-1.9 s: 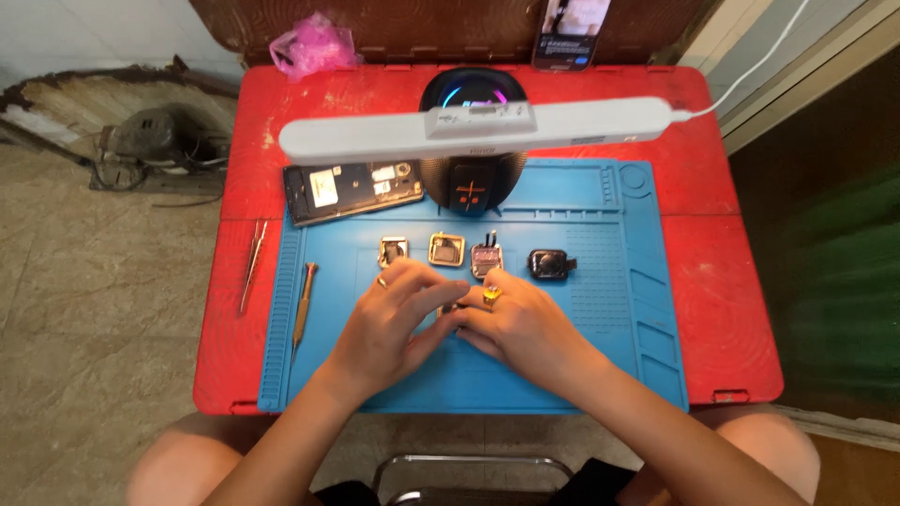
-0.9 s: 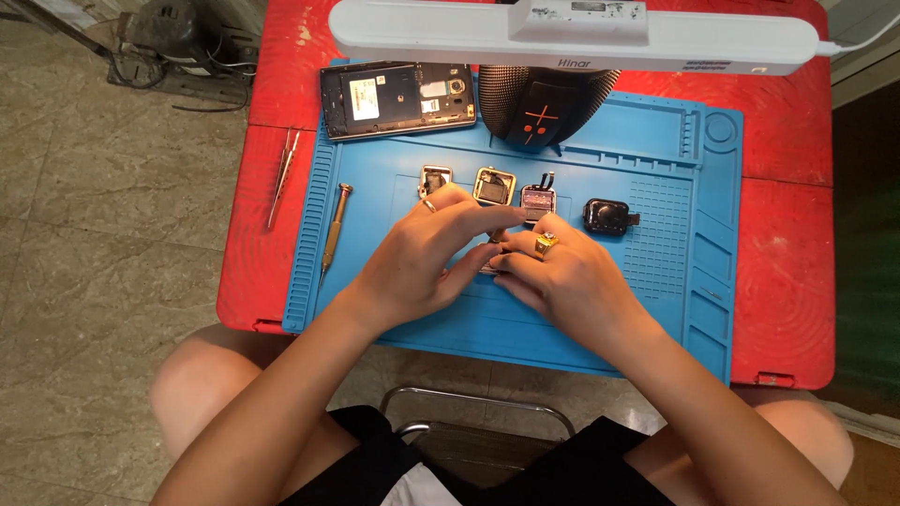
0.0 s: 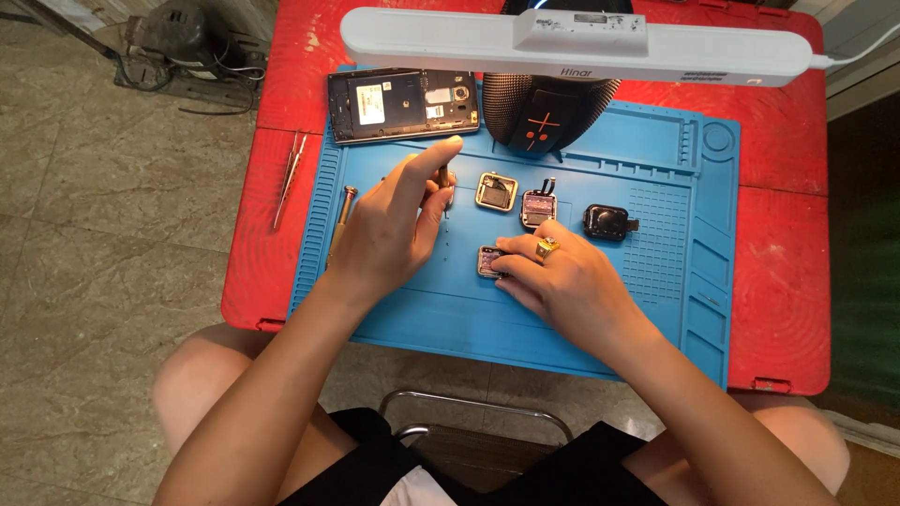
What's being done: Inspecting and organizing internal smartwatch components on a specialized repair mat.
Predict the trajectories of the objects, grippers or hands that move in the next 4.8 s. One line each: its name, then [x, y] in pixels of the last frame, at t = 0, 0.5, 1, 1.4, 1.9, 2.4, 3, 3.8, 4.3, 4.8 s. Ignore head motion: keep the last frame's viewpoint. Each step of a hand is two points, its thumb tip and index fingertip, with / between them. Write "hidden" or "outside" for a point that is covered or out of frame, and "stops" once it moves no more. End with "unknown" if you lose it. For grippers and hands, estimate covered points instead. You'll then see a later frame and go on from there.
brass precision screwdriver: [443, 177] [462, 205] [474, 213] [476, 216] [481, 224] [480, 230] [487, 229] [501, 237] stops
left hand: [443, 191]/[457, 145] [466, 210]/[441, 153] [477, 219]/[459, 168] [480, 224]/[460, 172] [484, 231]/[482, 192] [487, 230]/[497, 201] [488, 235]/[503, 209] [502, 242]/[525, 218] [498, 235]/[530, 218] [504, 243]/[524, 210]
right hand: [502, 273]/[503, 269] [503, 261]/[504, 238] [508, 256]/[511, 260] [503, 258]/[507, 264] [503, 279]/[509, 251] [502, 272]/[509, 270] stops

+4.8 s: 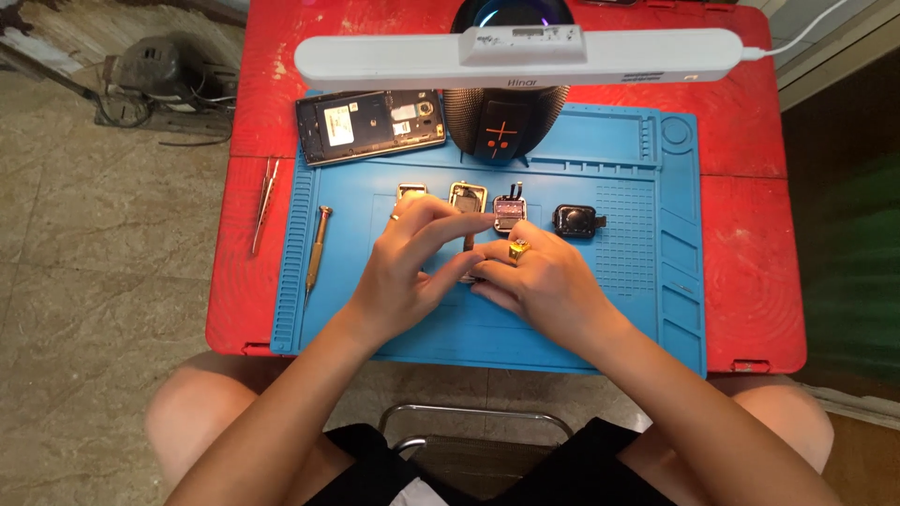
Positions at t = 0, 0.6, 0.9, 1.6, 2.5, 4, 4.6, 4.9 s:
left hand: [473, 249]/[488, 215] [470, 249]/[494, 226] [474, 250]/[496, 224] [481, 253]/[512, 235] [480, 255]/[505, 231] [477, 254]/[499, 236] [478, 254]/[502, 229] [489, 254]/[512, 226]
right hand: [478, 276]/[480, 276] [477, 275]/[481, 273] [478, 276]/[486, 275] [479, 277]/[492, 277] [475, 278]/[486, 278] [476, 277]/[502, 284] [476, 280]/[489, 276] [476, 278]/[489, 272]

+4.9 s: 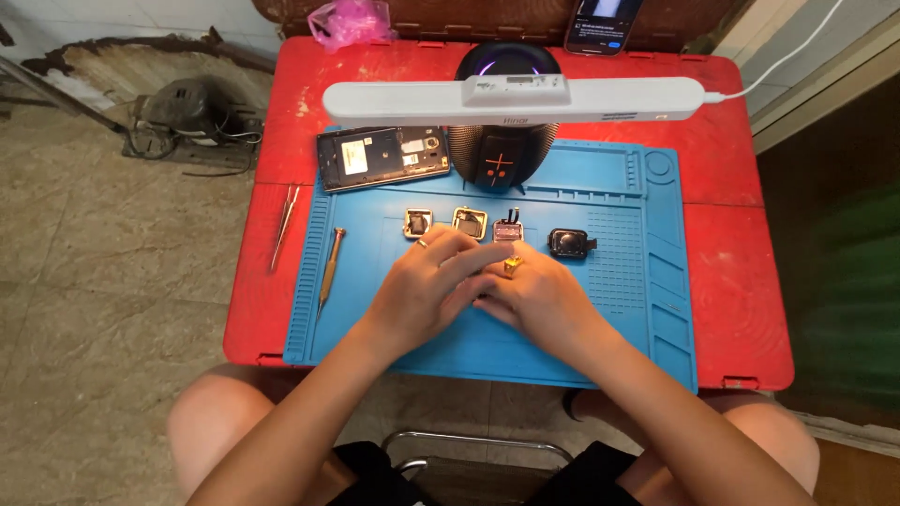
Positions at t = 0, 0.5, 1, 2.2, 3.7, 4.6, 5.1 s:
brass precision screwdriver: hidden hidden [470, 275] [406, 222] [458, 258] [459, 264] [465, 269]
left hand: [488, 270]/[508, 245] [474, 272]/[498, 247] [480, 276]/[501, 248] [410, 232]/[399, 180] [465, 268]/[455, 224] [463, 270]/[468, 236] [467, 273]/[485, 247]
right hand: [476, 296]/[488, 290] [477, 298]/[483, 293] [477, 297]/[484, 295] [480, 297]/[475, 276] [471, 289]/[474, 275] [477, 298]/[474, 275] [478, 299]/[480, 280]

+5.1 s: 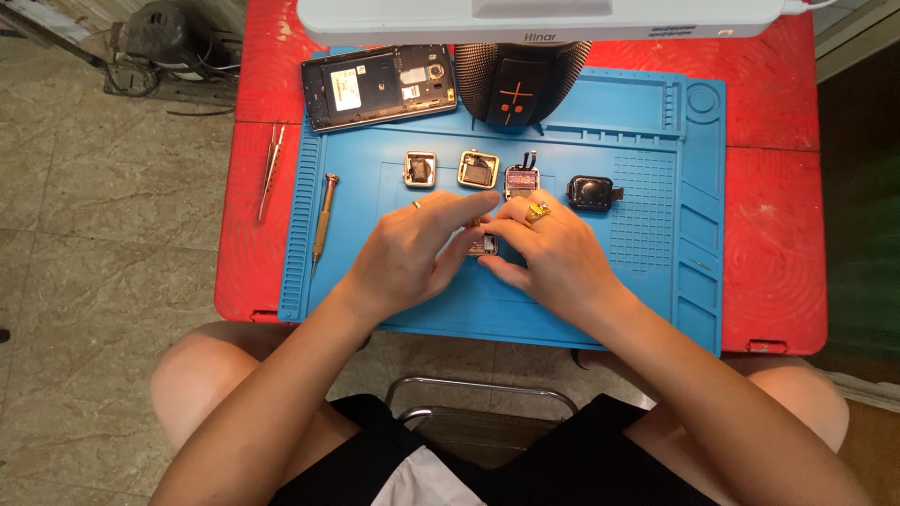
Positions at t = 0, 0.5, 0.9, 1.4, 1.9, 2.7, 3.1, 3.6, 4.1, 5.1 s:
left hand: [475, 226]/[496, 197] [485, 231]/[504, 204] [484, 227]/[503, 201] [482, 228]/[506, 203] [487, 229]/[513, 205] [486, 231]/[514, 205] [483, 230]/[511, 203] [491, 237]/[511, 203] [494, 238]/[516, 211] [479, 228]/[505, 198]
right hand: [486, 254]/[489, 233] [484, 253]/[489, 233] [489, 254]/[489, 235] [483, 252]/[489, 234] [483, 252]/[486, 230] [482, 250]/[495, 250] [480, 251]/[494, 251] [479, 250]/[494, 252] [484, 250]/[500, 251] [479, 248]/[488, 249]

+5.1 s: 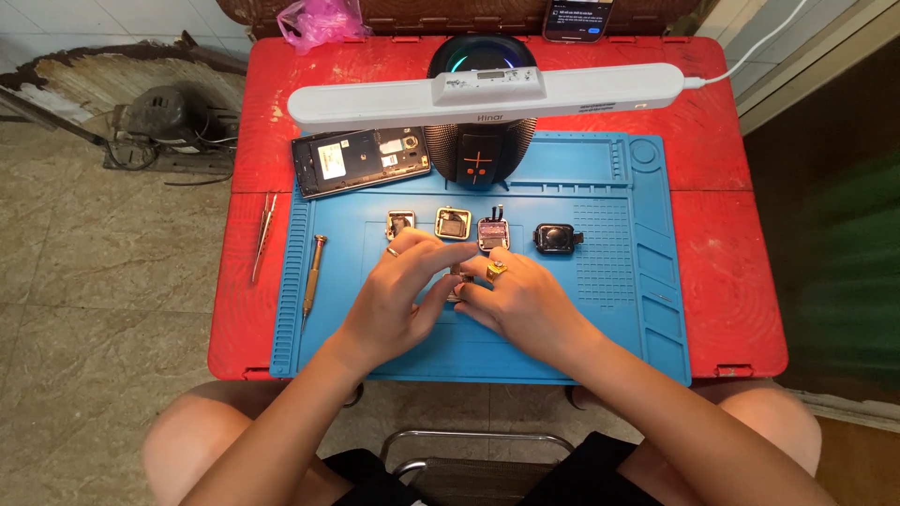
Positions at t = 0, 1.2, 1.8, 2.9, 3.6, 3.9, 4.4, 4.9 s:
brass precision screwdriver: [454, 268] hidden hidden [401, 224] [440, 245] stops
left hand: [454, 275]/[473, 248] [455, 278]/[479, 254] [458, 277]/[475, 252] [408, 236]/[408, 194] [438, 253]/[431, 206] [442, 253]/[439, 207] [452, 260]/[454, 217] [453, 258]/[456, 219]
right hand: [457, 294]/[466, 294] [458, 296]/[469, 298] [461, 293]/[470, 292] [461, 295]/[463, 290] [471, 284]/[469, 281] [474, 282]/[475, 283] [473, 280]/[476, 282] [470, 304]/[472, 277]

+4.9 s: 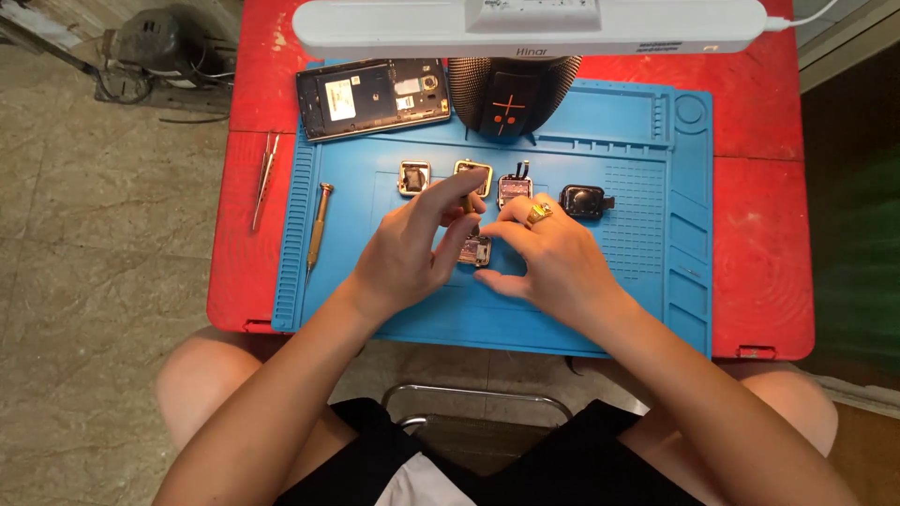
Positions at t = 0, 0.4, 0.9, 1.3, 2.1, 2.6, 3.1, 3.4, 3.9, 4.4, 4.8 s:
brass precision screwdriver: [467, 205] [470, 212] [471, 213] [477, 225] [483, 228] [485, 229] hidden hidden hidden [482, 233] [483, 232]
left hand: [474, 216]/[481, 173] [474, 220]/[487, 180] [475, 221]/[490, 180] [484, 227]/[509, 194] [486, 228]/[511, 202] [494, 234]/[517, 205] [491, 232]/[519, 210] [492, 232]/[514, 210] [485, 233]/[520, 219] [490, 238]/[509, 209] [491, 236]/[511, 207]

